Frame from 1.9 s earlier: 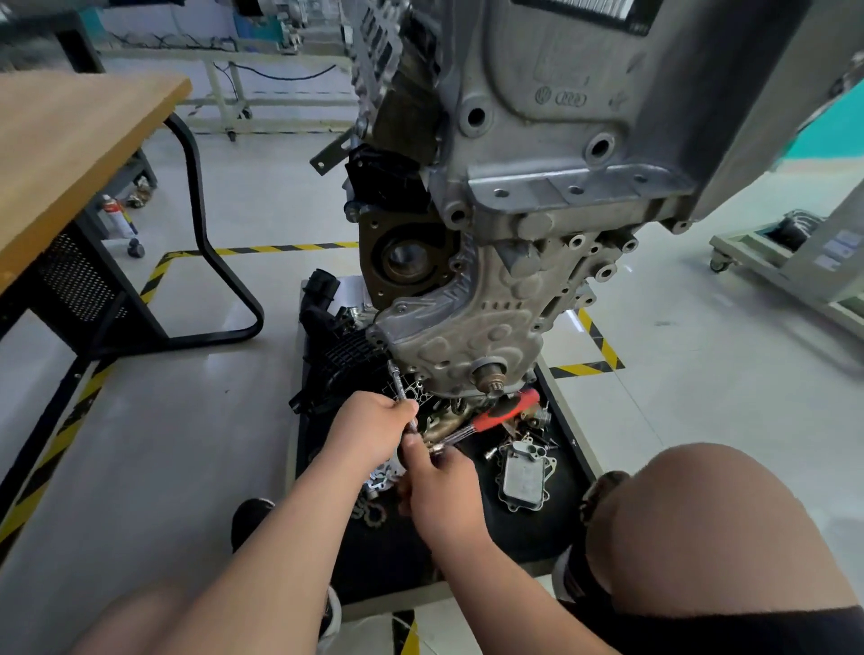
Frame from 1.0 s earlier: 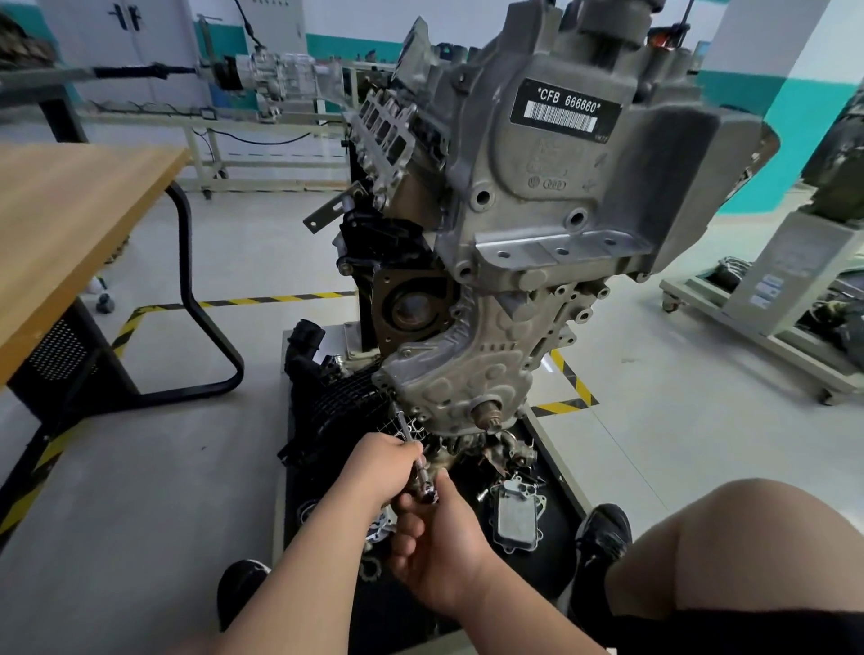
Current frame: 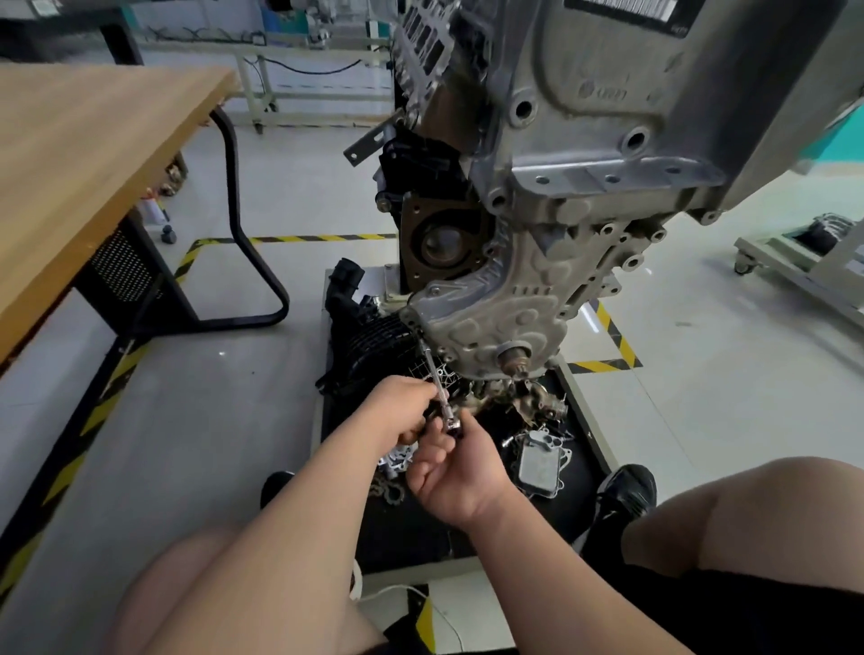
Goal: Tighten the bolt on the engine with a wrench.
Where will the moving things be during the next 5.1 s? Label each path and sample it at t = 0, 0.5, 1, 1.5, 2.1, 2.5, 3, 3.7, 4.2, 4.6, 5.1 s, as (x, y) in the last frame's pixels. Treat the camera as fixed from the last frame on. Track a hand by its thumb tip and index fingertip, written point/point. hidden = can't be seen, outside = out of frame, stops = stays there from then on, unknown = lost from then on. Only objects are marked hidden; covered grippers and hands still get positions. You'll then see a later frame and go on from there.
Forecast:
red-handled ratchet wrench with extension: (450, 420) (447, 424) (459, 420) (457, 424) (628, 415) (638, 407) (619, 420) (622, 421) (606, 425) stops
left hand: (433, 386)/(445, 400) (439, 377)/(449, 395) (442, 376)/(443, 394) (436, 378)/(438, 397) (579, 381)/(576, 411) (601, 373)/(612, 395) (580, 379)/(575, 397) (579, 380)/(569, 399) stops
right hand: (459, 406)/(436, 423) (456, 408)/(435, 425) (434, 397)/(417, 423) (437, 396)/(416, 427) (597, 414)/(599, 435) (615, 401)/(611, 419) (601, 412)/(600, 428) (601, 414)/(599, 430) (588, 419)/(591, 436) (589, 413)/(586, 434) (586, 417)/(581, 438)

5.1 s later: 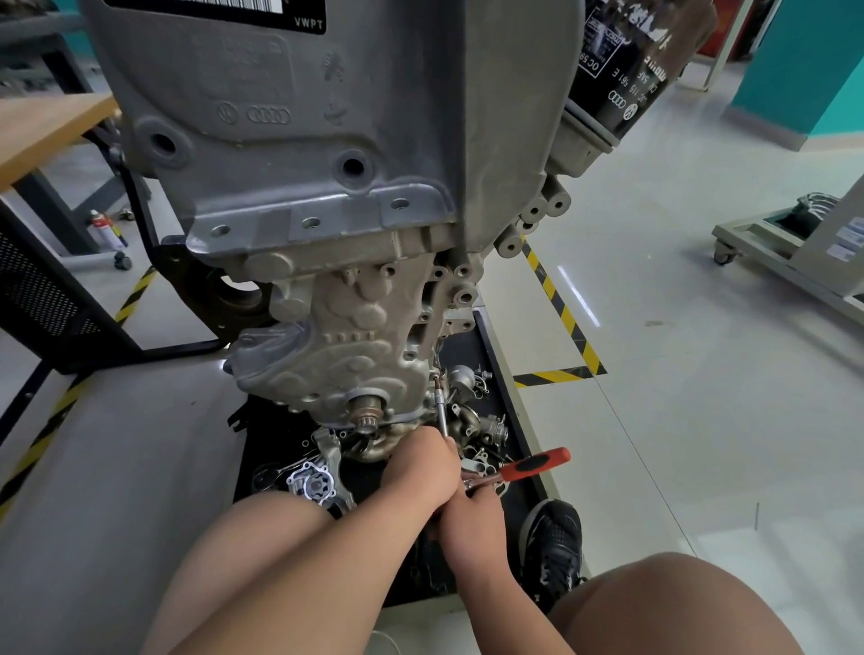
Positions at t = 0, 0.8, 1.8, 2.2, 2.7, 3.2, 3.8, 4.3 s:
red-handled ratchet wrench with extension: (473, 482) (463, 480) (484, 467) (484, 457) (464, 451) (488, 443) (483, 442) (495, 436)
left hand: (443, 429)/(437, 449) (434, 430)/(430, 446) (457, 409)/(457, 436) (455, 397)/(462, 424) (460, 384)/(458, 415) (471, 387)/(472, 408) (459, 389)/(474, 414) (462, 388)/(479, 411)
right hand: (447, 472)/(440, 498) (434, 466)/(427, 487) (453, 456)/(452, 479) (454, 447)/(449, 467) (462, 420)/(440, 436) (466, 419)/(444, 443) (462, 419)/(459, 428) (471, 415)/(450, 397)

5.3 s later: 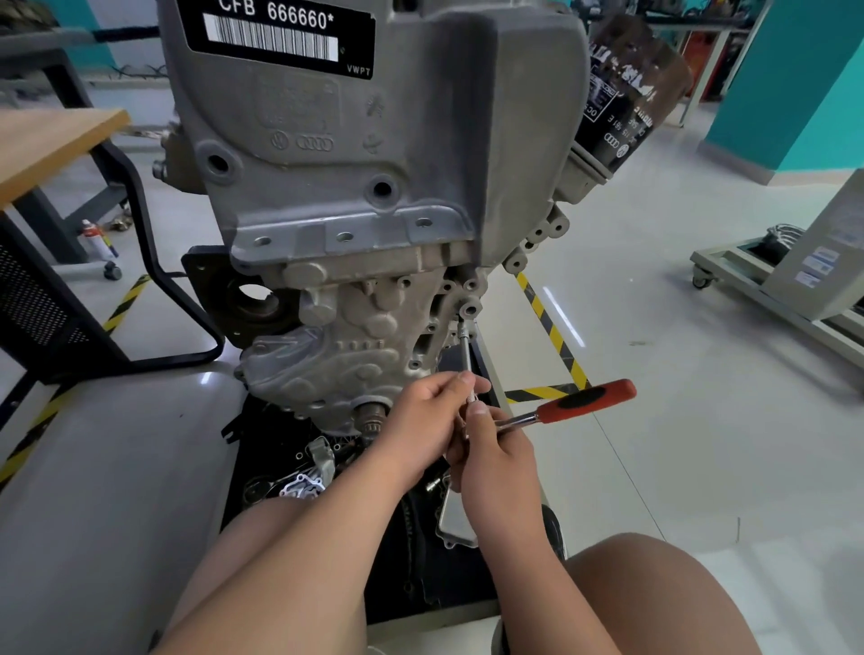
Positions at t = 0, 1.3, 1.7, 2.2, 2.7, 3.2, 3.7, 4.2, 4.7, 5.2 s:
left hand: (465, 369)/(492, 386) (468, 371)/(483, 397) (473, 371)/(487, 397) (471, 366)/(491, 393) (462, 369)/(480, 397) stops
right hand: (473, 401)/(445, 428) (486, 403)/(456, 419) (491, 406)/(460, 418) (473, 402)/(454, 408) (473, 399)/(448, 398) (479, 406)/(454, 424) (481, 406)/(458, 440) (483, 405)/(456, 444) (482, 404)/(455, 438) (483, 405)/(454, 433)

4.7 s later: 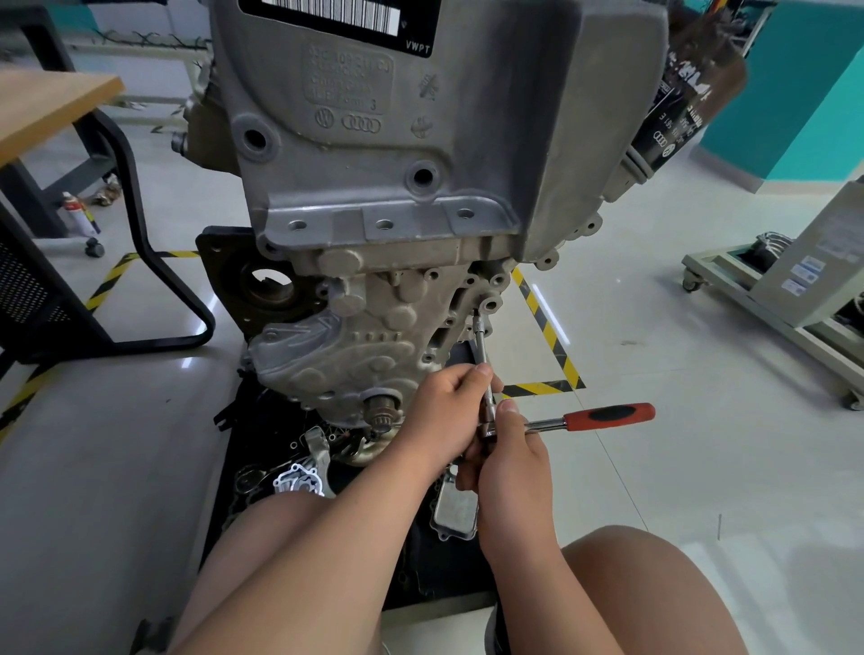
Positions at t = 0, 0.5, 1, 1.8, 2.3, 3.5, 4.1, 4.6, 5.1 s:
red-handled ratchet wrench with extension: (529, 427) (529, 426) (506, 430) (510, 424) (511, 413) (552, 431) (515, 458) (493, 461) (467, 470)
small metal bolt: hidden hidden hidden hidden hidden (408, 436) (364, 428) (323, 420) (298, 410)
left hand: (482, 364)/(497, 391) (483, 366)/(497, 396) (489, 360)/(501, 390) (489, 359)/(514, 385) (497, 363)/(511, 387) (400, 433)/(423, 398) (335, 391)/(330, 404) (334, 409)/(337, 391) (293, 379)/(302, 404)
right hand: (501, 401)/(474, 435) (503, 402)/(472, 429) (510, 396)/(475, 400) (513, 392)/(481, 395) (490, 392)/(493, 389) (522, 406)/(501, 432) (482, 438)/(449, 479) (460, 444)/(427, 479) (439, 460)/(405, 496)

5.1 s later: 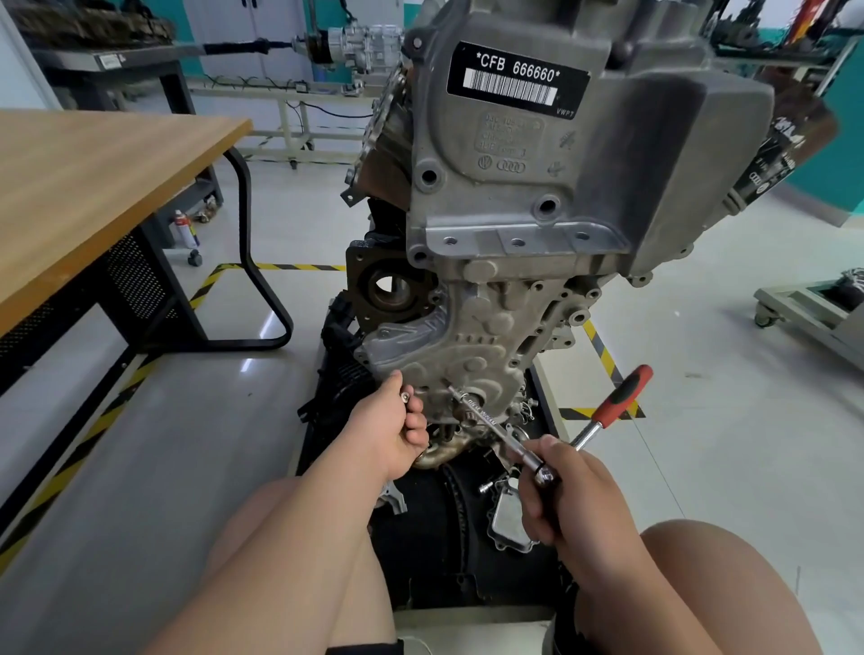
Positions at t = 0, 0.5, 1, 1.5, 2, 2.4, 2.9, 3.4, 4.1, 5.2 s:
red-handled ratchet wrench with extension: (564, 454) (562, 472) (538, 474) (523, 439) (484, 433) (481, 436) (482, 424) (486, 414) (465, 423) (480, 417)
small metal bolt: (405, 397) (424, 407) hidden hidden hidden hidden hidden hidden hidden hidden
left hand: (400, 370)/(410, 391) (425, 366)/(426, 399) (425, 362)/(420, 401) (437, 322)/(455, 324) (432, 297)/(422, 338) (439, 298)/(418, 335) (434, 298)/(419, 336) (433, 301)/(433, 318) (441, 343)/(457, 364) (453, 351)/(466, 376)
right hand: (540, 443)/(505, 473) (538, 459)/(508, 492) (516, 470)/(508, 490) (502, 418)/(471, 416) (456, 409)/(442, 407) (454, 412)/(438, 410) (454, 398)/(442, 403) (489, 380)/(469, 388) (457, 390)/(423, 405) (467, 389)/(425, 430)

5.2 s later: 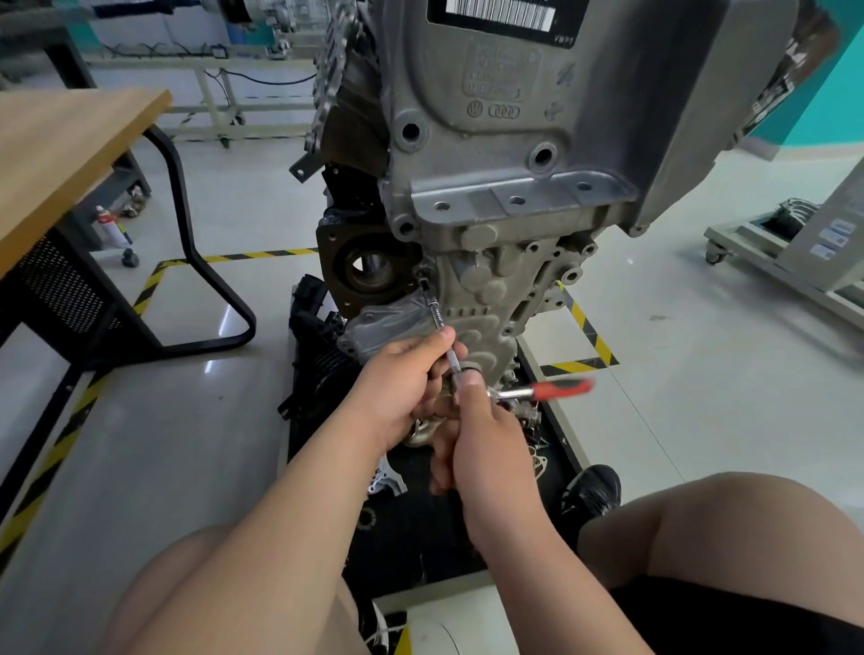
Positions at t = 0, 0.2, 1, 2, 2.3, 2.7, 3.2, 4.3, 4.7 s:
red-handled ratchet wrench with extension: (491, 394) (476, 383) (484, 386) (482, 392) (492, 376) (476, 391) (494, 383) (490, 381) (478, 387)
right hand: (474, 367)/(435, 416) (446, 384)/(462, 400) (448, 382)/(459, 410) (480, 365)/(443, 415) (466, 368)/(470, 388) (480, 370)/(456, 390) (470, 362)/(464, 419) (456, 378)/(472, 411) (490, 362)/(455, 399)

